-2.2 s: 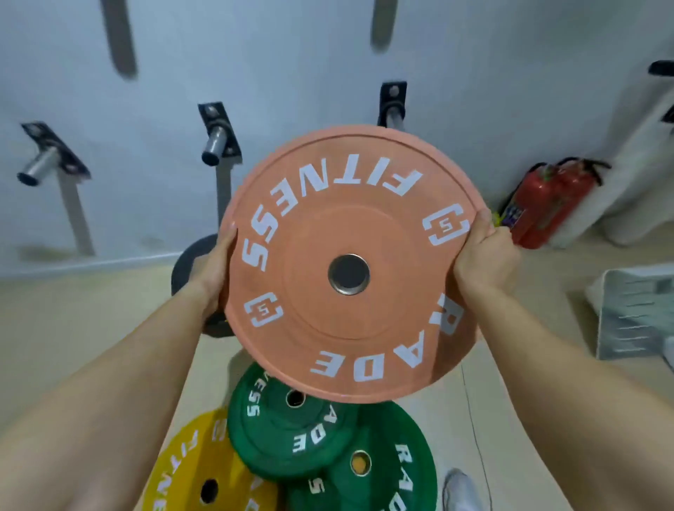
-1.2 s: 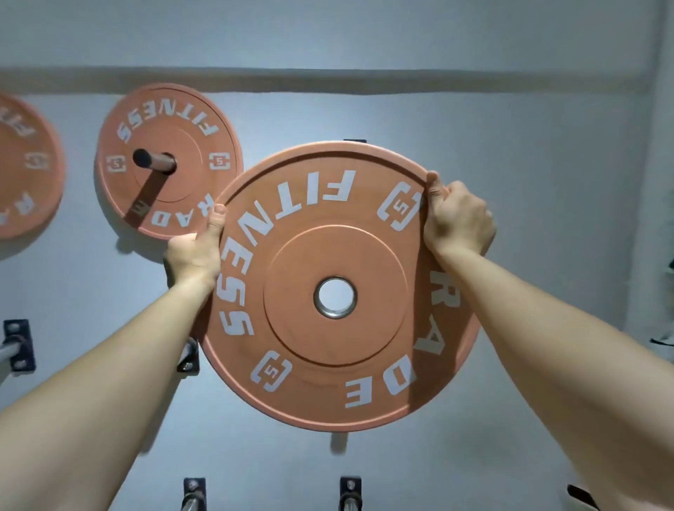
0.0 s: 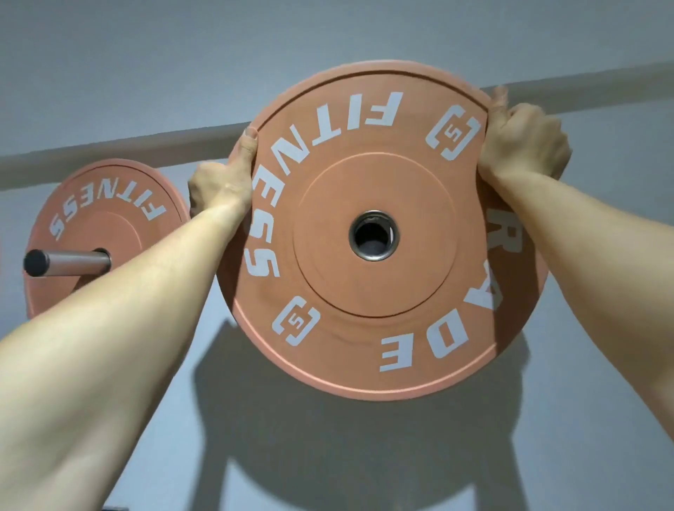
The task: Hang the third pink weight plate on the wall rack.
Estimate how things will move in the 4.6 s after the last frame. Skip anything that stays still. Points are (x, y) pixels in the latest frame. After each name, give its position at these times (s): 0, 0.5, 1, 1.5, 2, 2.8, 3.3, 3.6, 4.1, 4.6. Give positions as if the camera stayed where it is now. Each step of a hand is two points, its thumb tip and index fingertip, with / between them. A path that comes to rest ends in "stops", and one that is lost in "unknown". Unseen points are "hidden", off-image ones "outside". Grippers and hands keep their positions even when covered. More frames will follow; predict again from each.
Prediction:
pink weight plate: (375, 234) (370, 240) (372, 244) (371, 249) stops
left hand: (248, 121)/(241, 186) (257, 146)/(237, 177) (326, 237)/(294, 202) (331, 246)/(299, 216) (335, 247)/(310, 217) (393, 273)/(331, 247) (354, 281)/(341, 227) (358, 279)/(345, 228) (351, 277)/(349, 229) (359, 295)/(340, 249)
right hand: (503, 88)/(503, 137) (480, 171)/(509, 154) (399, 238)/(412, 194) (396, 240)/(406, 201) (393, 244)/(406, 207) (394, 257)/(420, 212) (386, 286)/(434, 255) (380, 292)/(420, 254) (379, 300)/(410, 256) (381, 328)/(395, 251)

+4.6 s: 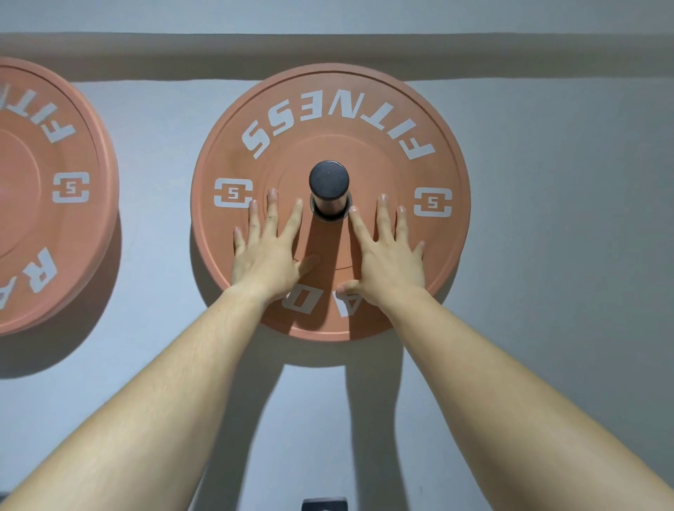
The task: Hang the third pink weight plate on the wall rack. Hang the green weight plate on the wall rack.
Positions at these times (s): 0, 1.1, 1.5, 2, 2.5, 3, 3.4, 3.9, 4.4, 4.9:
pink weight plate: (331, 202) (338, 190) (338, 190) (338, 190) hidden hidden hidden hidden hidden hidden
left hand: (314, 253)/(295, 197) (228, 300)/(224, 253) outside unknown
right hand: (335, 290)/(357, 204) (328, 338)/(359, 258) outside/(287, 479) unknown

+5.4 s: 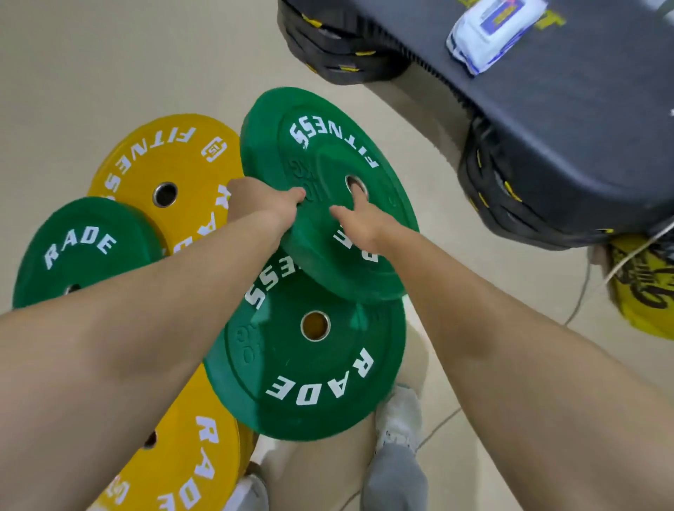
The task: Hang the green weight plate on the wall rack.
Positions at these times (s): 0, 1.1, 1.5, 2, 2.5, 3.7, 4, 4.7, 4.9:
green 10 kg weight plate: (342, 192) (476, 181) (510, 200) (504, 191) (474, 206) hidden hidden hidden hidden
left hand: (307, 180)/(265, 189) (553, 44)/(510, 63) (640, 54)/(608, 79) (610, 34)/(554, 72) (456, 50)/(449, 63) unknown
right hand: (337, 206)/(357, 185) (558, 227)/(592, 200) outside/(635, 237) outside/(643, 245) outside/(666, 230) unknown

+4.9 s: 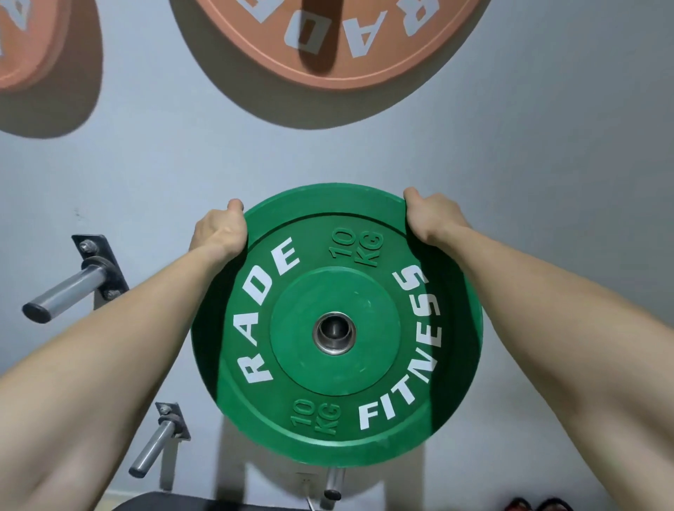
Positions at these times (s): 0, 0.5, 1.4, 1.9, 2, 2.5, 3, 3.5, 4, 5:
green 10 kg weight plate: (336, 329) (337, 321) (338, 301) (338, 280) (338, 283) stops
left hand: (229, 204)/(231, 232) (234, 207)/(234, 239) (222, 229)/(228, 248) (229, 226)/(234, 232) (227, 230)/(236, 242) (244, 212)/(246, 219) (251, 265)/(235, 229) (246, 303)/(228, 289) (253, 305)/(231, 301) (246, 276)/(226, 266)
right hand: (411, 191)/(417, 218) (440, 215)/(439, 247) (478, 283)/(450, 293) (465, 263)/(448, 270) (465, 264)/(445, 272) (384, 179)/(379, 180) (349, 191)/(349, 172) (393, 206)/(395, 189) (444, 263)/(450, 253) (436, 272)/(448, 262)

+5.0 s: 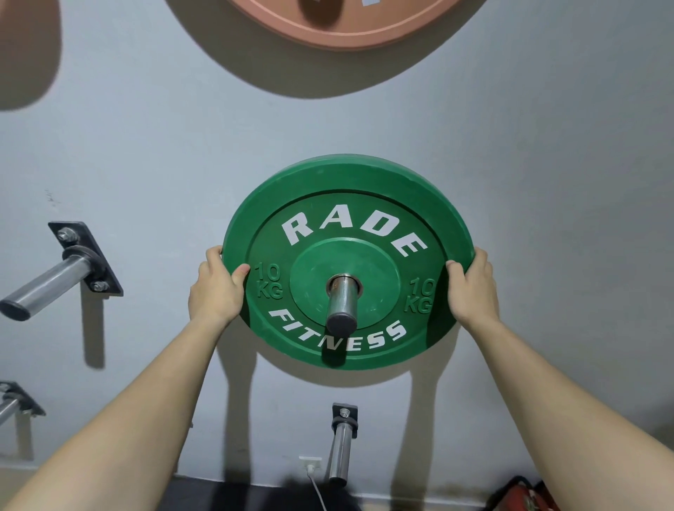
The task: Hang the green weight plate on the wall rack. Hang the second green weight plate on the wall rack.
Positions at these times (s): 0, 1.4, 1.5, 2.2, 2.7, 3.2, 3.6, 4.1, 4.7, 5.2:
left hand: (243, 265)/(220, 255) (306, 261)/(296, 293) (307, 261)/(295, 294) (296, 285)/(294, 309) (328, 371)/(309, 394) outside unknown
right hand: (453, 261)/(465, 249) (394, 250)/(405, 300) (392, 251)/(405, 302) (405, 289)/(411, 305) (451, 367)/(461, 369) outside unknown

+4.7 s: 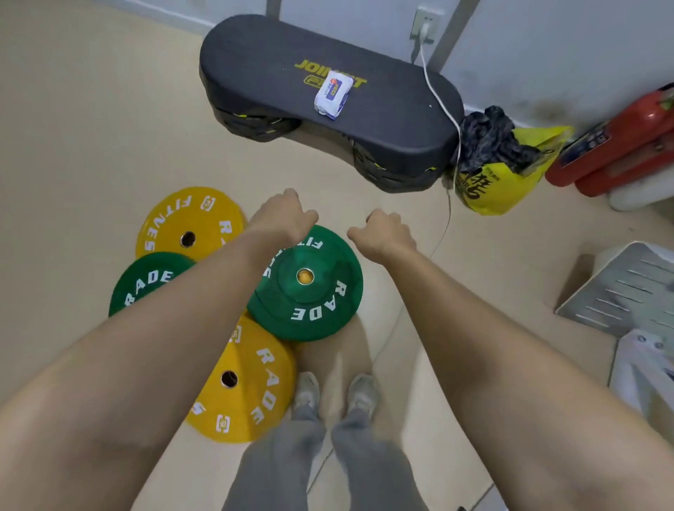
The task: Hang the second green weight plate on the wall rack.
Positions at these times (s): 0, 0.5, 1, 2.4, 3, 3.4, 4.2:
green 10 kg weight plate: (305, 278) (305, 278) (302, 280) (368, 257) (371, 258) (371, 257) (370, 266)
left hand: (309, 211)/(290, 201) (272, 248)/(251, 239) (255, 256)/(245, 268) (369, 200)/(361, 207) (324, 199)/(326, 212) (318, 205)/(329, 212) (331, 198)/(332, 214)
right hand: (351, 227)/(369, 221) (306, 264)/(321, 254) (283, 280)/(300, 265) (406, 210)/(403, 226) (410, 218)/(406, 228) (418, 221)/(418, 235) (437, 224)/(428, 244)

